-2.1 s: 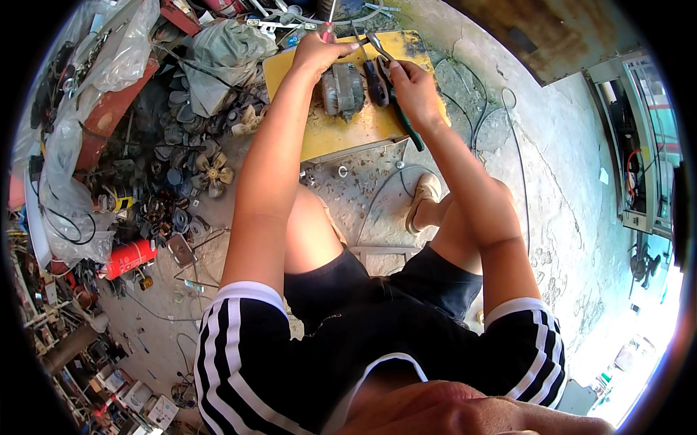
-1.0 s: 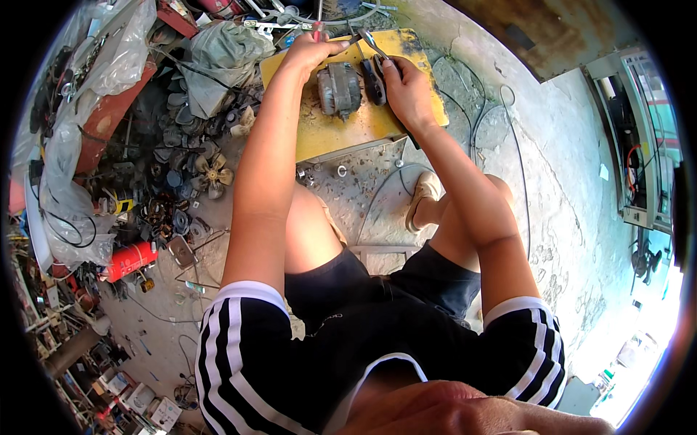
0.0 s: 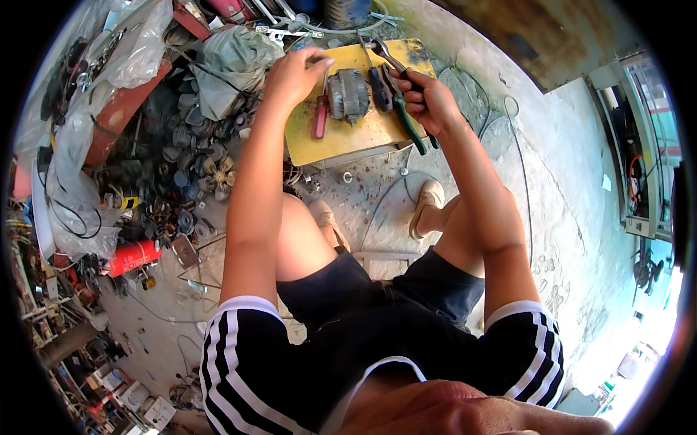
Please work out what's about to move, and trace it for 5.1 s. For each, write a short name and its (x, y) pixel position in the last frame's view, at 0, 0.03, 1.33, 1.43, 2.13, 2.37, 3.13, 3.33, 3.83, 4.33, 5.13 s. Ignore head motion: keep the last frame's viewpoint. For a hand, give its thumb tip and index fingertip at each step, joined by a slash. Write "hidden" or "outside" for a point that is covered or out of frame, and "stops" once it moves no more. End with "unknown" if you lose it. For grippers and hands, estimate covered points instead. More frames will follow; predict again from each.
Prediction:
ratchet wrench with dark grip: (402, 72) (400, 71) (400, 68) (400, 68) (403, 69) (405, 66) (375, 64) (338, 54) (335, 50) (319, 72) (340, 83)
black and blue screwdriver: (375, 71) (375, 71) (375, 71) (375, 71) (375, 71) (375, 71) (375, 71) (375, 71) (379, 72) (392, 69) (393, 111)
left hand: (333, 63)/(321, 60) (338, 60)/(327, 54) (359, 48)/(355, 45) (358, 48)/(354, 47) (362, 49)/(353, 46) (351, 43)/(338, 36) (376, 39)/(384, 54) (341, 28)/(354, 33) (342, 36)/(337, 28) (328, 31)/(338, 39) (344, 32)/(346, 39)
right hand: (409, 71)/(391, 72) (408, 71)/(390, 72) (403, 67)/(390, 72) (402, 68)/(389, 72) (404, 68)/(395, 70) (404, 74)/(406, 62) (392, 55)/(374, 59) (393, 67)/(399, 67) (369, 89)/(389, 82) (391, 60)/(393, 80) (399, 139)/(406, 108)

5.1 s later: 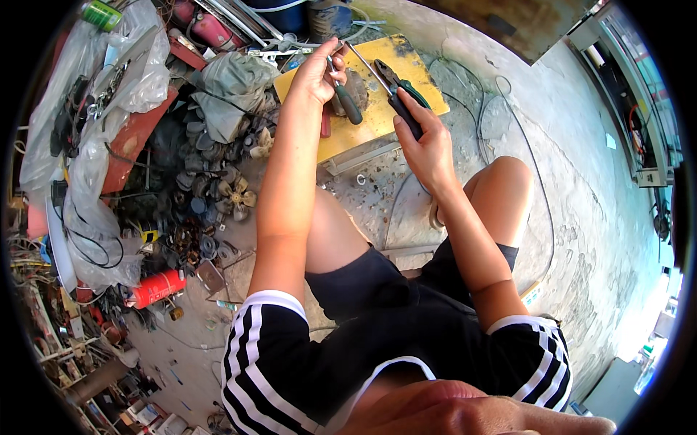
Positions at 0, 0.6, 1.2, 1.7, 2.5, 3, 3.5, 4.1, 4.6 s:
ratchet wrench with dark grip: (339, 85) (337, 87) (337, 86) (338, 86) (334, 93) (339, 92) (351, 93) (336, 94) (321, 77)
black and blue screwdriver: (391, 96) (380, 100) (377, 101) (379, 101) (377, 103) (379, 102) (399, 82) (411, 75) (401, 71)
left hand: (333, 38)/(336, 45) (333, 39)/(332, 42) (333, 39)/(332, 42) (334, 39)/(333, 42) (335, 39)/(331, 50) (350, 44)/(349, 53) (345, 38)/(361, 50) (331, 40)/(345, 51) (288, 42)/(307, 35)
right hand: (402, 122)/(402, 93) (391, 127)/(391, 98) (388, 127)/(388, 99) (389, 126)/(390, 100) (389, 114)/(381, 95) (382, 101)/(381, 83) (404, 86)/(400, 73) (417, 83)/(413, 70) (391, 51)/(392, 52)

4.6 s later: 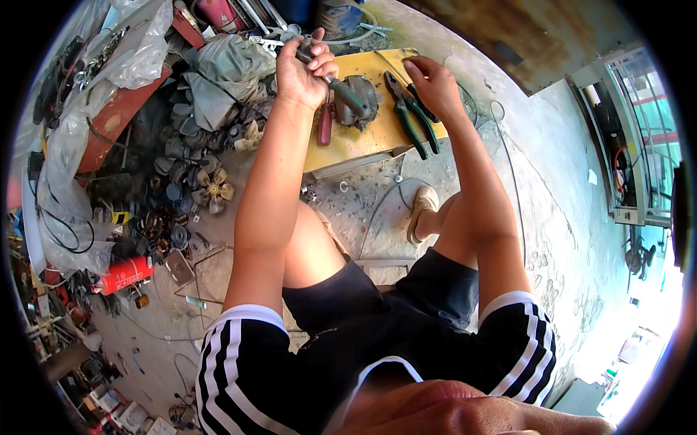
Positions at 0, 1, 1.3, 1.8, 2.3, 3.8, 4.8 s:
ratchet wrench with dark grip: (330, 80) (415, 86) (417, 85) (417, 71) stops
black and blue screwdriver: (411, 88) (434, 109) stops
left hand: (301, 37)/(324, 33) (341, 79)/(335, 79) (342, 80)/(336, 78) (342, 81)/(335, 79) (343, 82)/(336, 78) (346, 79)/(329, 75) (343, 79)/(331, 76)
right hand: (405, 66)/(404, 66) (411, 91)/(413, 85) (413, 94)/(421, 91) (368, 77)/(365, 74) (368, 75)/(365, 69) (389, 79)/(367, 69) (387, 81)/(366, 69)

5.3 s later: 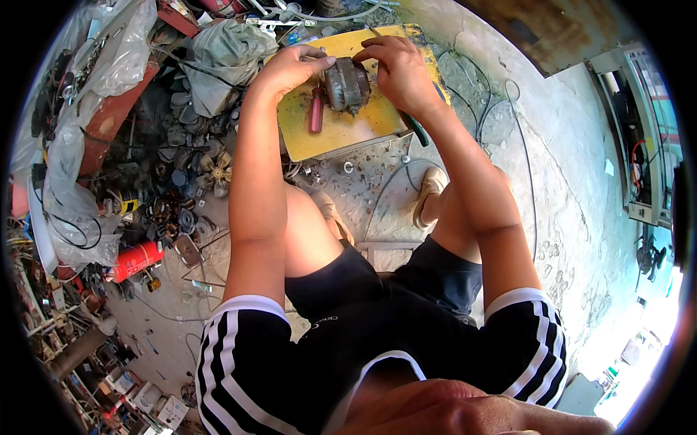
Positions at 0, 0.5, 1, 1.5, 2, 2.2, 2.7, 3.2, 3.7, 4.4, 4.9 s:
small grey electric motor: (347, 85) (347, 85) (347, 85) (347, 85) (347, 85) (347, 84) (347, 84) (344, 81) (347, 67) (337, 52) (340, 73)
left hand: (336, 61)/(322, 57) (336, 62)/(322, 55) (331, 60)/(325, 60) (315, 50)/(311, 50) (338, 56)/(321, 51) (339, 79)/(321, 63) (335, 105)/(324, 57) (333, 103)/(324, 60) (341, 72)/(328, 50) (345, 79)/(327, 28) (345, 103)/(325, 50)
right hand: (385, 61)/(361, 50) (383, 61)/(361, 52) (380, 63)/(362, 56) (371, 51)/(363, 40) (386, 57)/(390, 51) (372, 59)/(374, 55) (387, 65)/(381, 58) (366, 111)/(376, 104) (356, 90)/(371, 87) (355, 48)/(360, 42) (354, 67)/(358, 56)

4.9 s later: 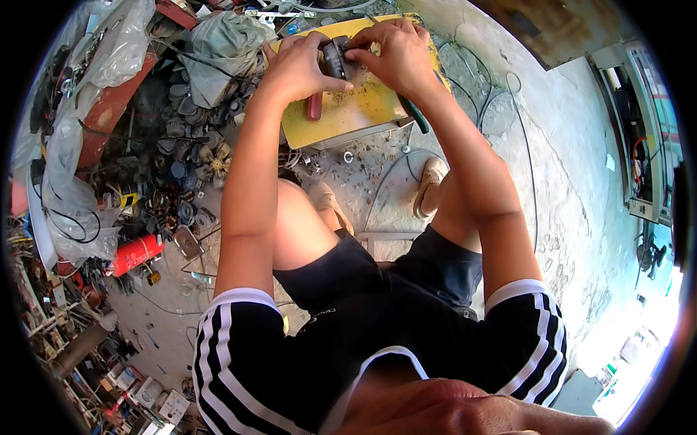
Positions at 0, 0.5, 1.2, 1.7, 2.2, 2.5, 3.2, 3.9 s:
red-handled nut driver: (315, 101) (313, 82) (274, 113) (277, 109) (280, 109) (280, 108) (281, 101) (284, 97)
left hand: (345, 90)/(325, 38) (313, 87)/(299, 82) (268, 115)/(274, 99) (274, 110)/(281, 94) (276, 112)/(281, 95) (271, 111)/(270, 87) (258, 102)/(258, 94) (247, 95)/(249, 103)
right hand: (354, 53)/(358, 43) (374, 52)/(374, 42) (373, 73)/(372, 67) stops

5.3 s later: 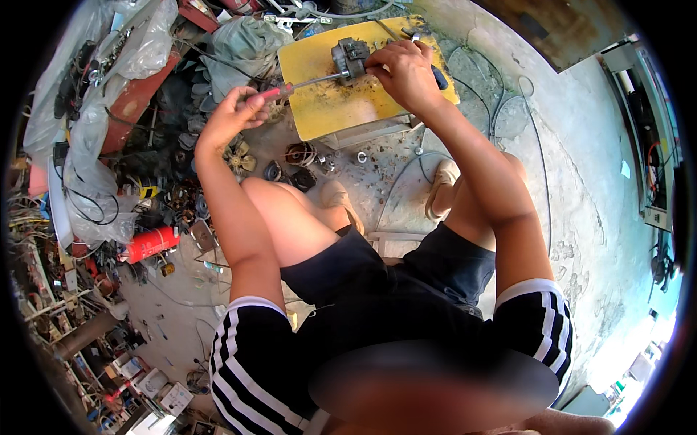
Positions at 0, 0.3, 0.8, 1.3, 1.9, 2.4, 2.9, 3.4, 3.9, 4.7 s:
left hand: (258, 95)/(257, 93) (254, 92)/(253, 98) (250, 100)/(254, 104) stops

